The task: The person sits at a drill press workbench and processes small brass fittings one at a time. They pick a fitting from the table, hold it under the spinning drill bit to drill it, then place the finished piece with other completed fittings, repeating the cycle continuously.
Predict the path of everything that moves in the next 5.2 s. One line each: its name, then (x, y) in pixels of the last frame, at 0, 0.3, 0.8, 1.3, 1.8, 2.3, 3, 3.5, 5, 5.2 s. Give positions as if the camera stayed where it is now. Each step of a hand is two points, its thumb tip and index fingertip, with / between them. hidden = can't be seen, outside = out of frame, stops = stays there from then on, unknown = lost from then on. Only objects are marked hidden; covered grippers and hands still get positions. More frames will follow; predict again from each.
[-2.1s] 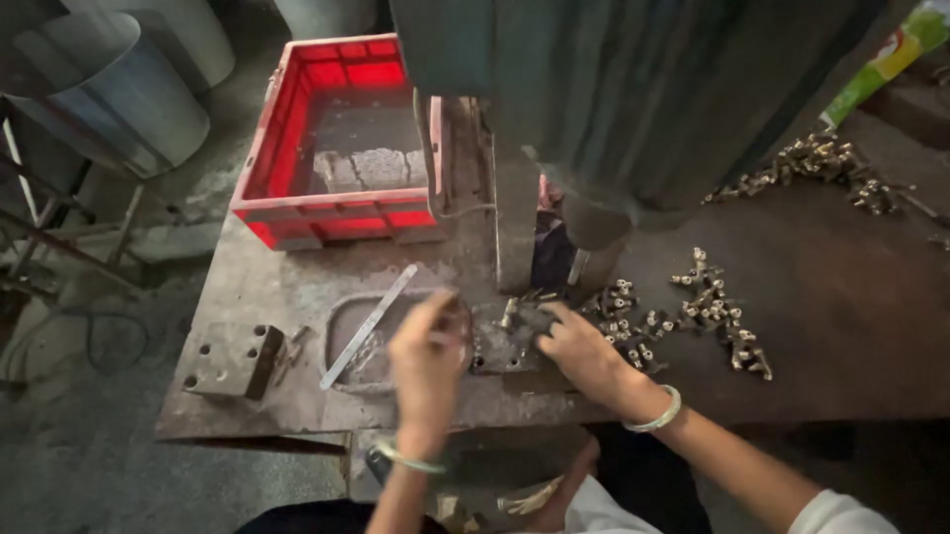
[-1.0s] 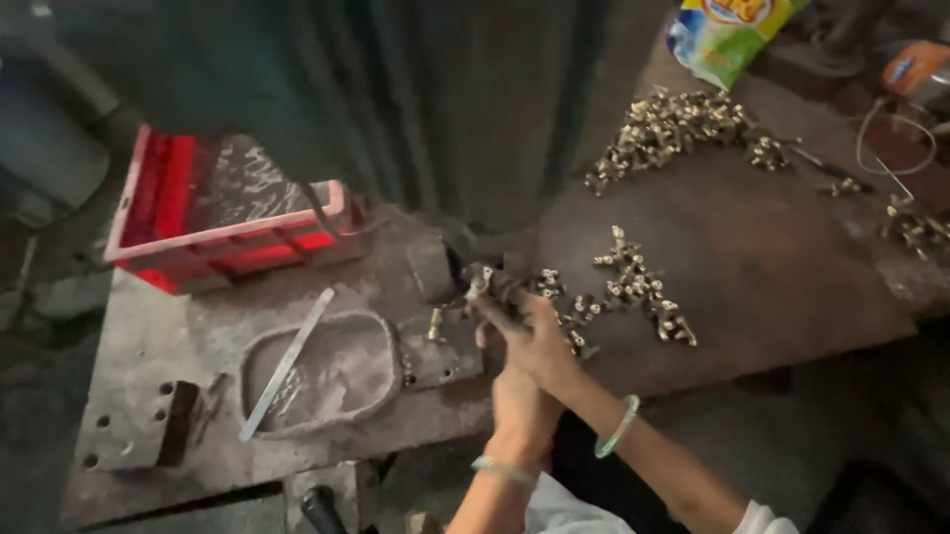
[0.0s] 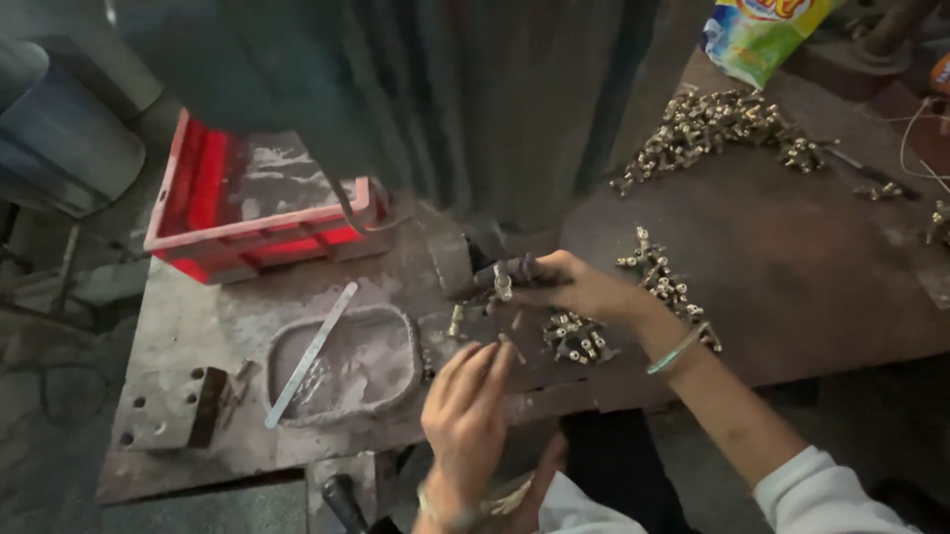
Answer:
brass fitting: (509, 347) (492, 345) (473, 343) (456, 353) (456, 353) (456, 353) (456, 353) (456, 353) (471, 337) (512, 287)
left hand: (496, 374)/(493, 339) (470, 380)/(470, 335) (513, 373)/(518, 354) (398, 345)/(397, 338) (442, 393)/(434, 380) (459, 379)/(449, 362) (465, 366)/(455, 349) (461, 324)/(452, 313) (458, 345)/(447, 328) (514, 307)/(499, 280)
right hand: (521, 296)/(506, 282) (524, 297)/(511, 294) (512, 296)/(508, 290) (506, 297)/(496, 299) (505, 305)/(498, 308) (508, 299)/(498, 298) (507, 299)/(499, 298) (509, 294)/(498, 290) (521, 358)/(507, 337) (527, 308)/(515, 284)

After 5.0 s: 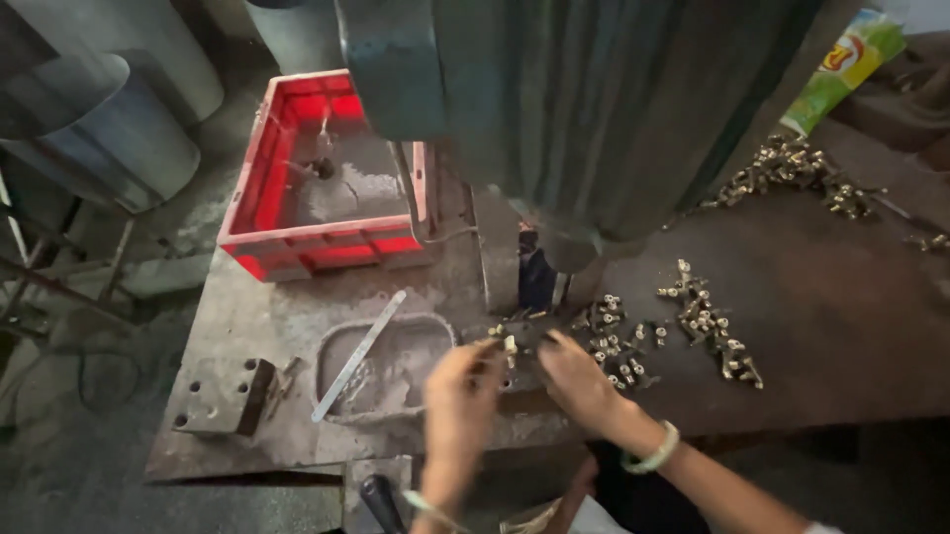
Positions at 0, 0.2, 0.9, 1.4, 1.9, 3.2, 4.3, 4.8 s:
brass fitting: (511, 350) (555, 305) (542, 304) (538, 308) (536, 309) (554, 297) stops
brass fitting: hidden hidden hidden (598, 429) (520, 370) (513, 358) stops
left hand: (497, 357)/(487, 339) (557, 325)/(544, 297) (667, 344)/(650, 334) (571, 420)/(583, 414) (517, 405)/(533, 362) (435, 343)/(436, 328) (536, 336)/(522, 297) (551, 331)/(543, 305)
right hand: (552, 378)/(540, 355) (565, 328)/(554, 303) (544, 327)/(538, 309) (549, 317)/(536, 307) (552, 327)/(535, 307) (555, 315)/(543, 311) (577, 306)/(571, 289) (564, 318)/(561, 296)

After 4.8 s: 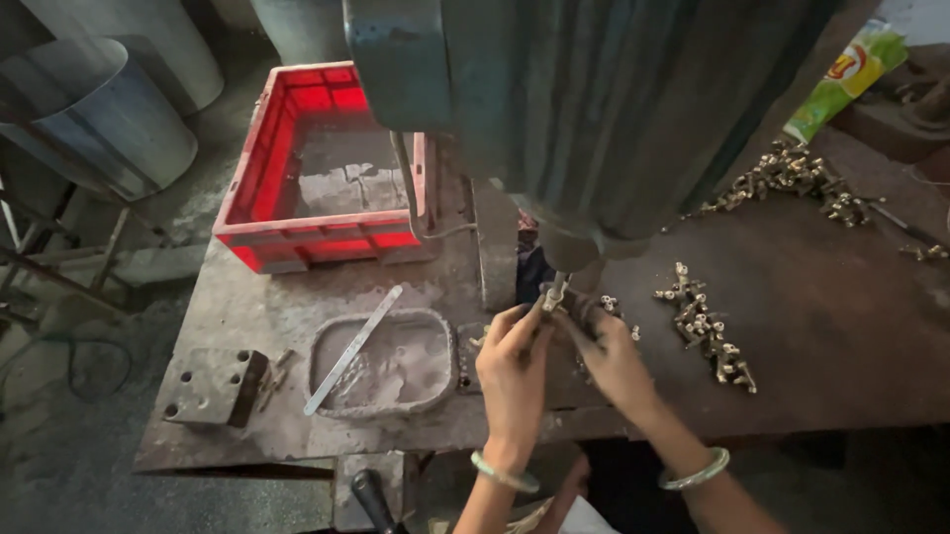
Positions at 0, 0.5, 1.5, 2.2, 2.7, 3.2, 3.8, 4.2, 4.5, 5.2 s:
brass fitting: (481, 340) (481, 340) (494, 387) (488, 355) (483, 332) stops
brass fitting: (554, 294) (554, 292) (551, 295) (561, 313) (539, 421) hidden hidden hidden hidden hidden
brass fitting: (506, 355) (506, 355) (506, 355) (506, 355) (506, 355) (523, 347) (541, 300) stops
left hand: (545, 330)/(538, 303) (484, 381)/(477, 360) (486, 395)/(476, 371) (528, 334)/(535, 304) (516, 403)/(513, 386) (525, 366)/(516, 342) (577, 393)/(573, 363) (689, 348)/(701, 337) (673, 358)/(699, 337) (538, 424)/(547, 421)
right hand: (559, 317)/(557, 294) (556, 305)/(542, 289) (554, 311)/(541, 296) (554, 332)/(544, 309) (566, 422)/(554, 403) (545, 371)/(535, 358) (541, 319)/(535, 330) (538, 326)/(528, 319) (545, 318)/(533, 308) (509, 320)/(507, 320)

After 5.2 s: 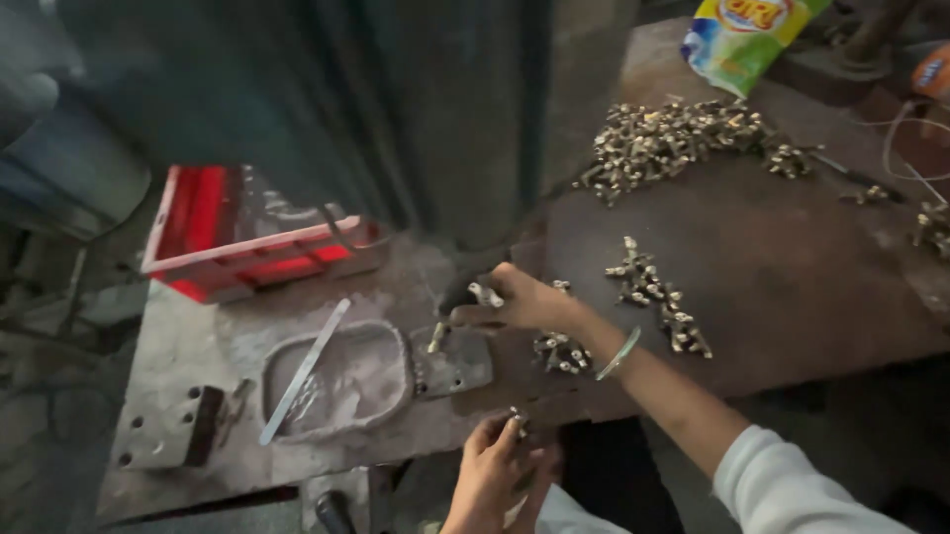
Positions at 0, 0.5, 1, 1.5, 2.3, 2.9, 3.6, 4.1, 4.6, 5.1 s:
brass fitting: (438, 337) (438, 337) (438, 337) (438, 337) (438, 337) (438, 337) (417, 351) (439, 378) (440, 356) (441, 334)
brass fitting: (485, 294) (494, 285) (501, 279) (498, 284) (500, 289) (499, 288) (496, 283) (501, 287) (499, 330) (496, 368)
brass fitting: (518, 423) (456, 357) stops
left hand: (508, 417)/(519, 413) (460, 404)/(463, 356) (539, 337)/(530, 323) (371, 363)/(374, 351) (440, 405)/(431, 395) (424, 368)/(415, 359) (425, 355)/(415, 339) (440, 391)/(426, 368) (427, 339)/(384, 334) (475, 381)/(470, 375)
right hand: (455, 321)/(456, 321) (461, 311)/(495, 323) (468, 266)/(484, 287) (459, 283)/(473, 306) (460, 281)/(461, 292) (457, 289)/(453, 299) (460, 288)/(463, 287) (460, 285)/(457, 288) (481, 310)/(466, 300) (529, 387)/(505, 368)

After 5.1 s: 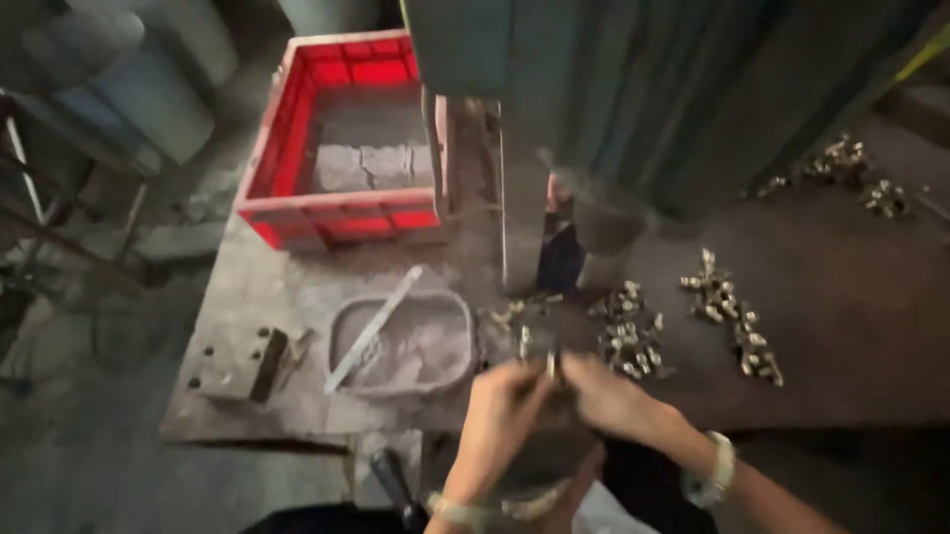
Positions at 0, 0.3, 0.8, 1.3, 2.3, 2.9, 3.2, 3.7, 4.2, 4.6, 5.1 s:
brass fitting: (552, 365) (397, 217) hidden hidden hidden hidden hidden hidden hidden hidden hidden
brass fitting: (524, 341) (544, 324) (577, 295) (583, 289) (583, 291) (581, 294) (577, 293) (576, 293) (579, 287) (586, 282) (588, 274)
brass fitting: hidden hidden hidden hidden hidden hidden (697, 333) (640, 338) (565, 345) (538, 353) (531, 350)
left hand: (543, 374)/(537, 367) (434, 319)/(435, 301) (587, 312)/(574, 285) (585, 299)/(546, 263) (576, 333)/(519, 281) (700, 341)/(720, 317) (691, 337)/(684, 317) (569, 395)/(566, 372) (532, 366)/(541, 336) (525, 364)/(517, 317) (594, 351)/(599, 346)
right hand: (581, 391)/(559, 367) (562, 367)/(551, 366) (561, 308)/(557, 299) (553, 296)/(549, 288) (550, 298)/(546, 278) (539, 285)/(548, 306) (539, 288)/(553, 301) (537, 318)/(524, 309) (536, 305)/(556, 319) (540, 301)/(548, 312) (552, 257)/(558, 285)

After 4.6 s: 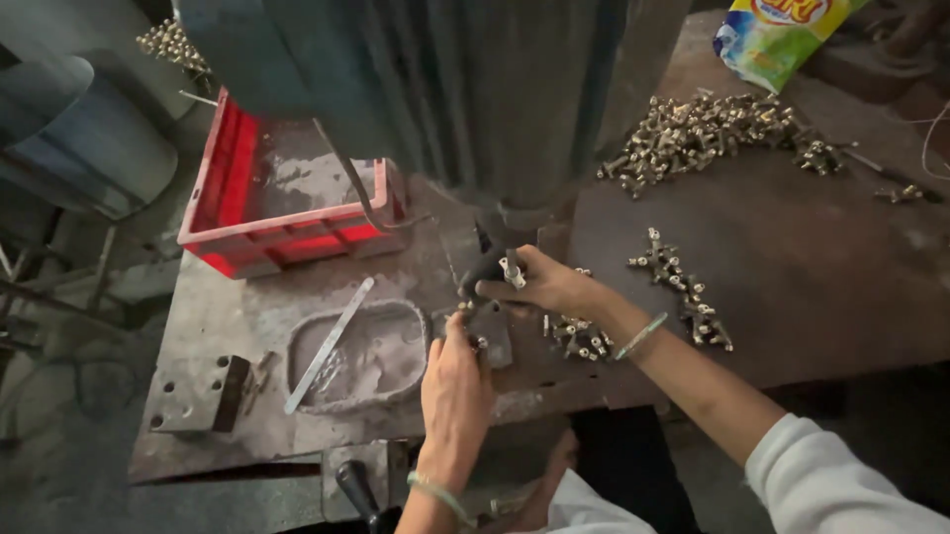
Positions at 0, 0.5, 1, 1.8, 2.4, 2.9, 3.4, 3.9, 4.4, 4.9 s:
brass fitting: (463, 309) (463, 309) (463, 309) (463, 309) (463, 309) (471, 310) (442, 326) (460, 325) (449, 331) (450, 316)
left hand: (479, 357)/(464, 313) (556, 336)/(560, 331) (403, 351)/(405, 337) (453, 389)/(444, 379) (451, 356)/(445, 337) (474, 323)/(461, 315) (457, 335)/(430, 311) (462, 337)/(436, 312) (457, 344)/(433, 315) (480, 316)/(475, 276)
right hand: (478, 295)/(490, 304) (488, 251)/(499, 277) (485, 261)/(498, 282) (481, 265)/(480, 273) (489, 263)/(497, 281) (503, 250)/(510, 274) (480, 281)/(467, 284) (479, 265)/(487, 290) (484, 261)/(480, 275) (496, 290)/(491, 280)

